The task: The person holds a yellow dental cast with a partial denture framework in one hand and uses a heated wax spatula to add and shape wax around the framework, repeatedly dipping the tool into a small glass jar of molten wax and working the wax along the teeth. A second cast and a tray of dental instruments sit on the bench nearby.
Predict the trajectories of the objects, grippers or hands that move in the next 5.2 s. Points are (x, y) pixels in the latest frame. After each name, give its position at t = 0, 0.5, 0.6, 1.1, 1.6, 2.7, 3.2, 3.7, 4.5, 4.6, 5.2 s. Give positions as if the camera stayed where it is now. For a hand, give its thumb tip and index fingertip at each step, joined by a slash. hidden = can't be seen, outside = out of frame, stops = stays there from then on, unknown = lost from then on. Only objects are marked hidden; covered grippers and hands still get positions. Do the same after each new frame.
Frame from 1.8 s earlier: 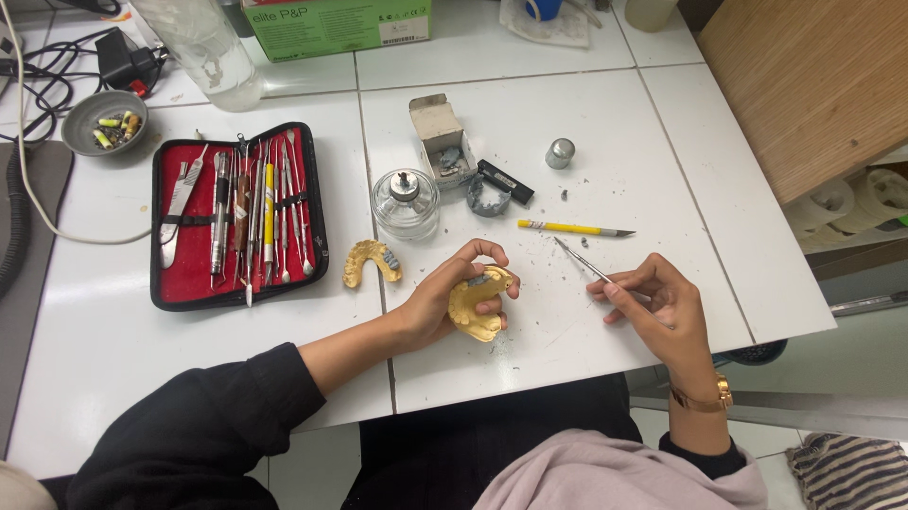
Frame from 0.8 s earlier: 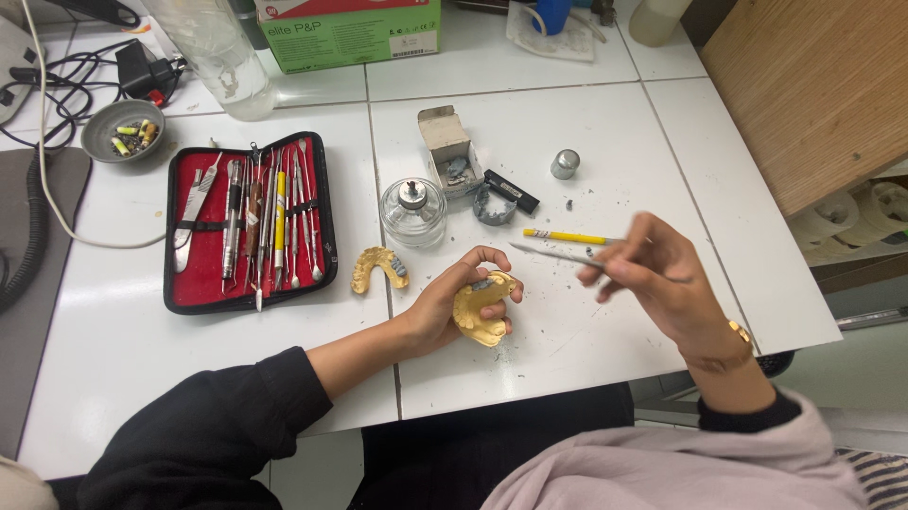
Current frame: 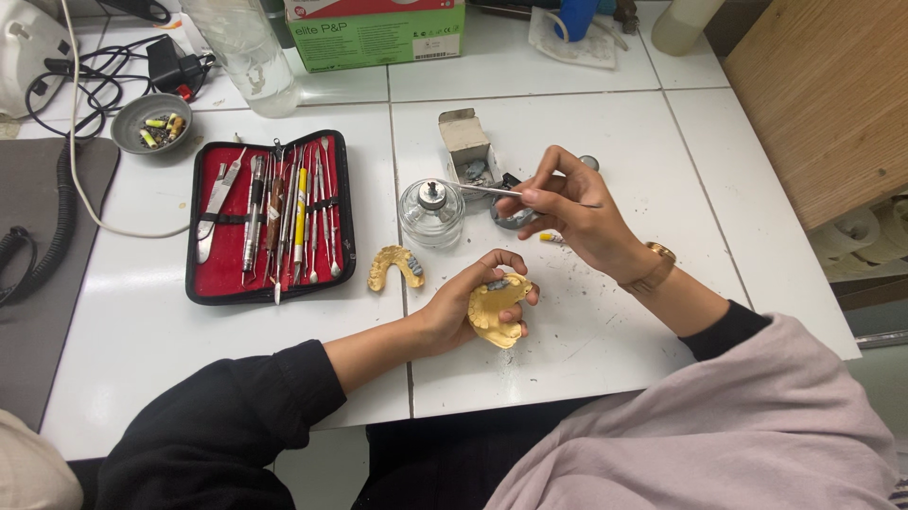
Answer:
yellow full-palate dental cast with blue-grey wax: (497, 309) (493, 310) (491, 309) (493, 310) (492, 309) (492, 313) (493, 307) (518, 391) (534, 498) stops
thin metal wax spatula: (516, 194) (562, 234) (564, 236) (578, 243) (577, 244) (581, 249) (580, 246) (613, 217) stops
left hand: (502, 270)/(521, 273) (498, 273)/(517, 273) (497, 272)/(516, 271) (498, 270)/(519, 272) (498, 271)/(519, 270) (496, 275)/(517, 275) (498, 271)/(516, 269) (525, 332)/(549, 338) (552, 444)/(579, 460) (549, 449)/(584, 460) (549, 451)/(571, 466)
right hand: (529, 195)/(537, 191) (563, 236)/(556, 235) (562, 237)/(560, 236) (561, 243)/(581, 235) (559, 244)/(576, 238) (559, 248)/(576, 242) (559, 242)/(576, 239) (603, 209)/(618, 208) (595, 213)/(611, 211) stops

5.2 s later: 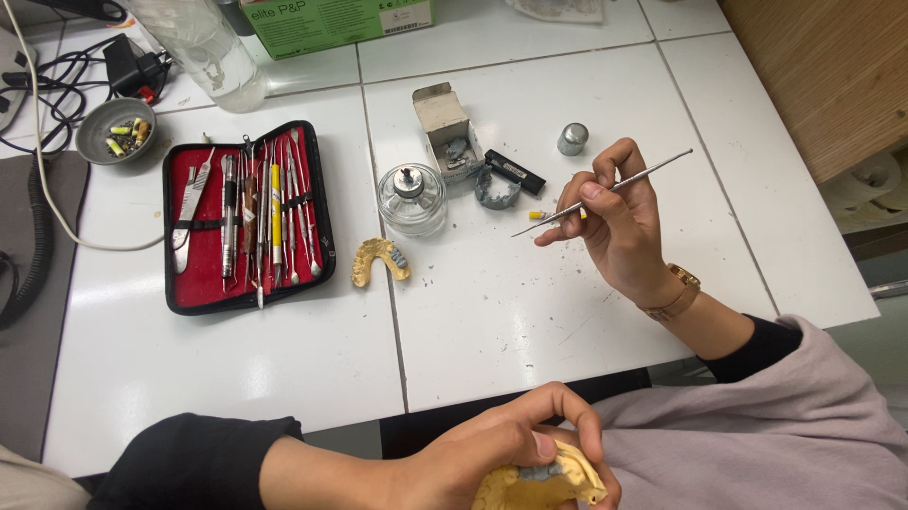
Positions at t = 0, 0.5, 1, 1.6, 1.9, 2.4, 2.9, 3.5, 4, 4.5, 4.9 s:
yellow full-palate dental cast with blue-grey wax: (533, 490) (532, 493) (539, 497) (573, 497) stops
thin metal wax spatula: (603, 193) (602, 192) (563, 196) (490, 185) (487, 184) (483, 186) (504, 206) (504, 277) (500, 272) (496, 209) (488, 197)
left hand: (550, 439)/(574, 452) (545, 442)/(578, 451) (547, 458)/(580, 460) (553, 490)/(594, 477) (553, 490)/(595, 479) (559, 493)/(594, 483) (564, 503)/(593, 488) (570, 504)/(593, 491) (560, 494)/(590, 487) (565, 502)/(590, 490) (569, 499)/(597, 485)
right hand: (587, 186)/(605, 183) (588, 185)/(605, 183) (550, 197)/(563, 188) (505, 182)/(487, 180) (503, 182)/(483, 179) (502, 184)/(477, 181) (495, 209)/(492, 203) (487, 282)/(504, 278) (486, 283)/(505, 271) (505, 215)/(507, 202) (496, 199)/(497, 193)

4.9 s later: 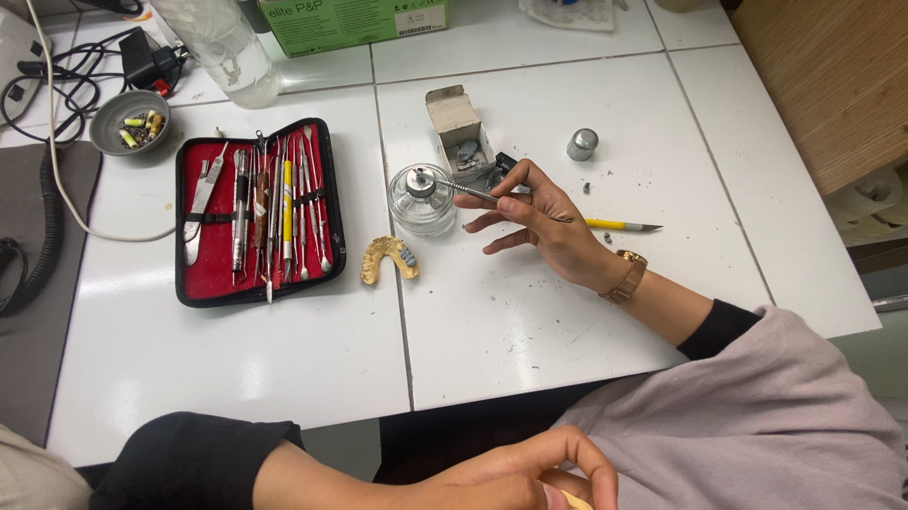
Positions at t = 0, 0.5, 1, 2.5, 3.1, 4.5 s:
yellow full-palate dental cast with blue-grey wax: (575, 504) (531, 428) (528, 409) (515, 354) (500, 294) hidden
thin metal wax spatula: (495, 200) (494, 194) (495, 194) (530, 193) (567, 212) (579, 217)
left hand: (571, 502)/(598, 488) (549, 371)/(576, 378) (545, 351)/(568, 359) (517, 294)/(552, 316) (496, 249)/(527, 260) unknown
right hand: (503, 201)/(505, 196) (509, 189)/(503, 192) (510, 189)/(504, 193) (545, 189)/(528, 186) (556, 218)/(565, 212) (553, 222)/(570, 214)

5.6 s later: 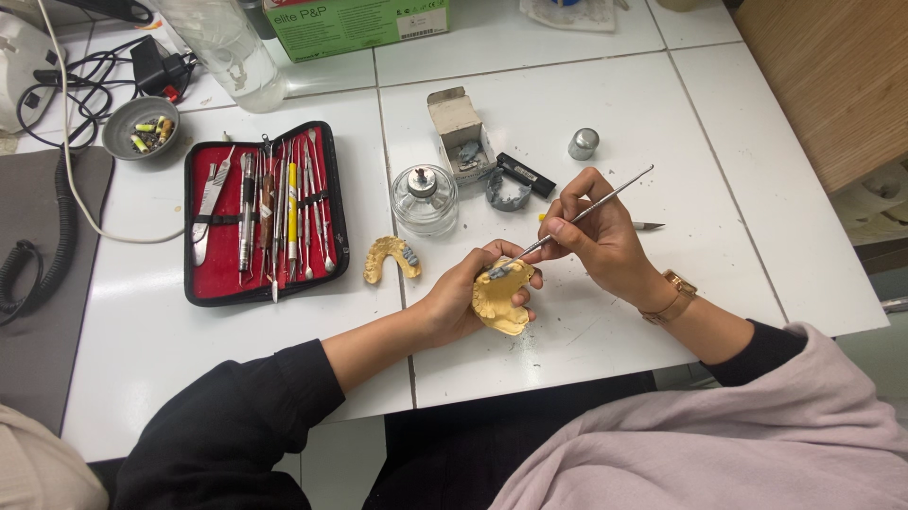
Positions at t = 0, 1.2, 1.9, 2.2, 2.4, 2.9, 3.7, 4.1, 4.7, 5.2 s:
yellow full-palate dental cast with blue-grey wax: (501, 295) (499, 295) (501, 294) (501, 295) (501, 295) (502, 295) (494, 306) (469, 330) stops
thin metal wax spatula: (580, 217) (578, 216) (581, 214) (581, 213) (581, 213) (581, 214) (550, 212) (515, 207) (500, 206) (495, 204)
right hand: (553, 221)/(570, 214) (552, 220)/(569, 213) (554, 217)/(570, 212) (555, 217)/(571, 212) (554, 218)/(571, 212) (556, 217)/(572, 212) (545, 217)/(553, 204) (509, 216)/(518, 197) (500, 214)/(502, 200) (497, 212)/(499, 199)

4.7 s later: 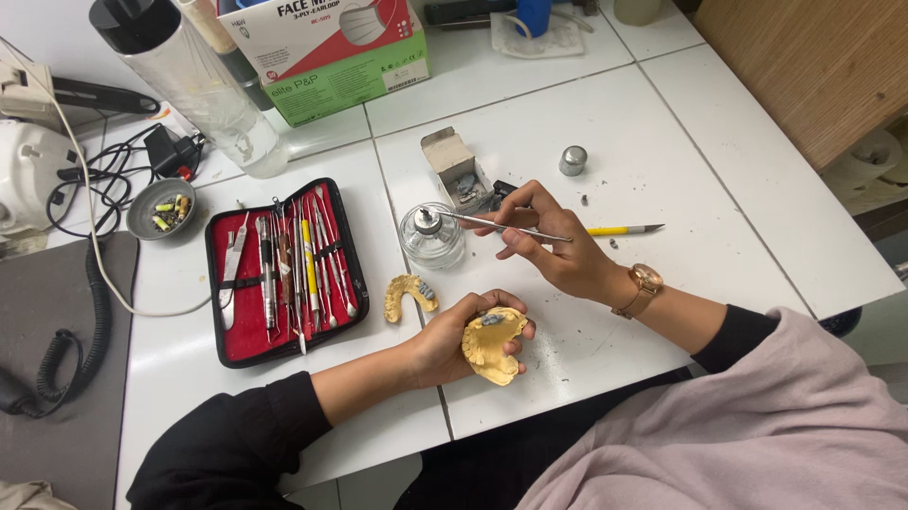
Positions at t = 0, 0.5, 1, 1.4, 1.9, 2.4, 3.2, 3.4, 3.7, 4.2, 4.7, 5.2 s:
thin metal wax spatula: (504, 227) (499, 226) (506, 224) (534, 280) (531, 282) (532, 282) (541, 275) (546, 270) (553, 263) (509, 237) (499, 228) (501, 232)
right hand: (505, 235)/(505, 221) (502, 233)/(501, 221) (513, 234)/(515, 217) (542, 293)/(547, 284) (536, 295)/(548, 291) (541, 297)/(549, 291) (543, 282)/(558, 279) (552, 275)/(571, 270) (561, 271)/(580, 264) (519, 245)/(533, 233) (501, 235)/(515, 229) (505, 239)/(515, 230)

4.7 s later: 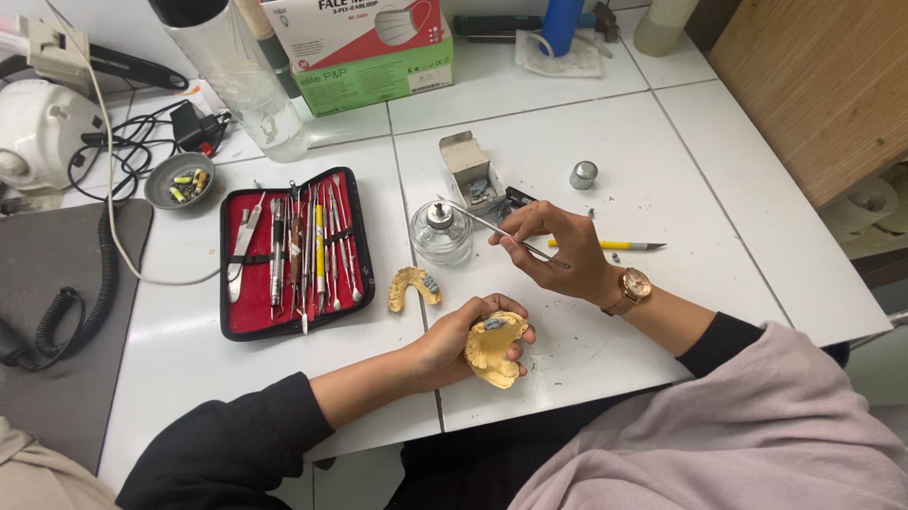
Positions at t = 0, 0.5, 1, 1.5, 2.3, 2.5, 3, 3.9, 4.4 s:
yellow full-palate dental cast with blue-grey wax: (494, 348) (491, 349) (497, 354) (499, 373) (507, 364) stops
thin metal wax spatula: (504, 234) (505, 238) (575, 289) (600, 339) (613, 365) (611, 367) stops
left hand: (495, 307)/(523, 318) (493, 308)/(521, 317) (500, 312)/(526, 321) (508, 326)/(534, 342) (514, 309)/(544, 338) stops
right hand: (505, 241)/(520, 236) (508, 245)/(520, 237) (577, 297)/(570, 275) (603, 343)/(600, 331) (602, 370)/(601, 350) (595, 369)/(596, 351) (588, 368)/(590, 351) stops

